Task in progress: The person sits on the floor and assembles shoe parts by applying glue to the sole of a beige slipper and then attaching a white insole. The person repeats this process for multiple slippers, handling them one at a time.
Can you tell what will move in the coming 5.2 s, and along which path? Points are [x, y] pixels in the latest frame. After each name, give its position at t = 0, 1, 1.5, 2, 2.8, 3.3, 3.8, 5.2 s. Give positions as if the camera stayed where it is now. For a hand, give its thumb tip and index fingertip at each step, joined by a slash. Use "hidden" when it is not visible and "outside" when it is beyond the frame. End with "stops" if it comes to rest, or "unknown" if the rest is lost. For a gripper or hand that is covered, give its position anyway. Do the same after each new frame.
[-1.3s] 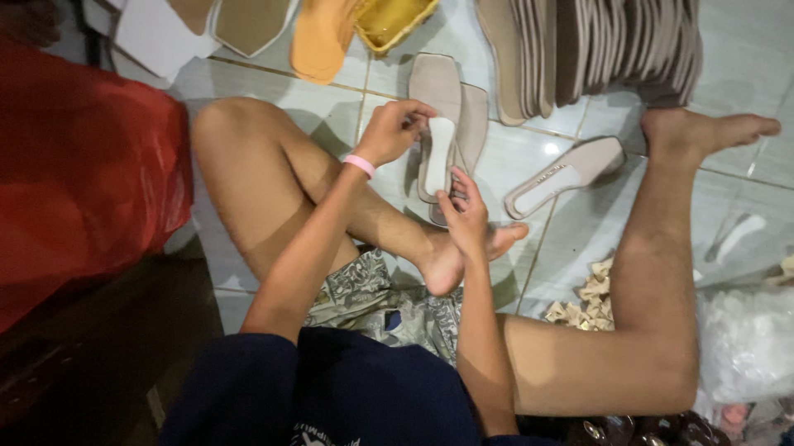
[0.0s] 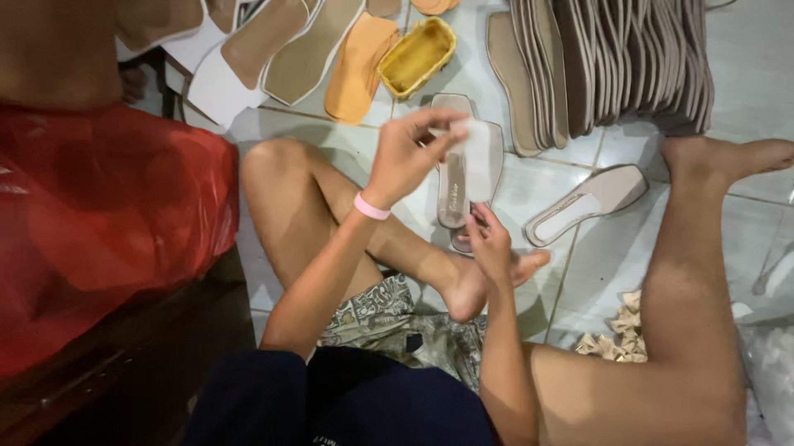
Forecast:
white foam insole pad: [476, 159] outside hidden hidden hidden hidden hidden hidden
white foam insole pad: hidden hidden hidden hidden [399, 133] [451, 175] [488, 198] [474, 170]
left hand: [460, 136]/[462, 120] [549, 229]/[571, 206] [334, 185]/[326, 171] [332, 179]/[310, 156] [401, 158]/[390, 148] [457, 186]/[450, 186] [481, 217]/[474, 200] [470, 143]/[473, 133]
right hand: [468, 215]/[477, 199] outside [757, 189]/[762, 192] [683, 120]/[692, 119] [524, 219]/[521, 207] [497, 214]/[500, 205] [497, 225]/[494, 212] [505, 215]/[504, 205]

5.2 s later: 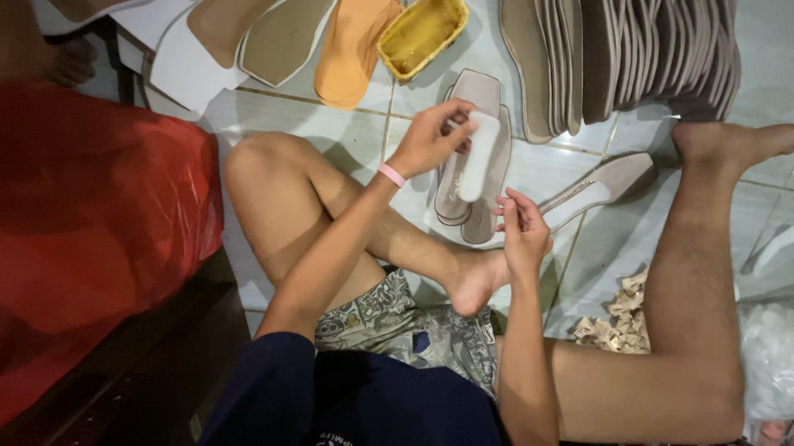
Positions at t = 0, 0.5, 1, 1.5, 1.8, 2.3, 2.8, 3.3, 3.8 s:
white foam insole pad: [478, 155] [469, 169] [464, 172] stops
left hand: [475, 125]/[477, 113] [472, 143]/[472, 134] [468, 148]/[467, 140] [467, 147]/[464, 142] [466, 150]/[464, 142] [465, 149]/[463, 142] [464, 150]/[463, 142] [462, 152]/[461, 145] [452, 150]/[452, 132]
right hand: [509, 202]/[507, 191] [467, 203]/[485, 186] [456, 205]/[477, 187] [455, 205]/[475, 186] [454, 206]/[476, 187] [453, 205]/[476, 187] [452, 205]/[476, 185] [448, 204]/[478, 184] [449, 208]/[472, 180]

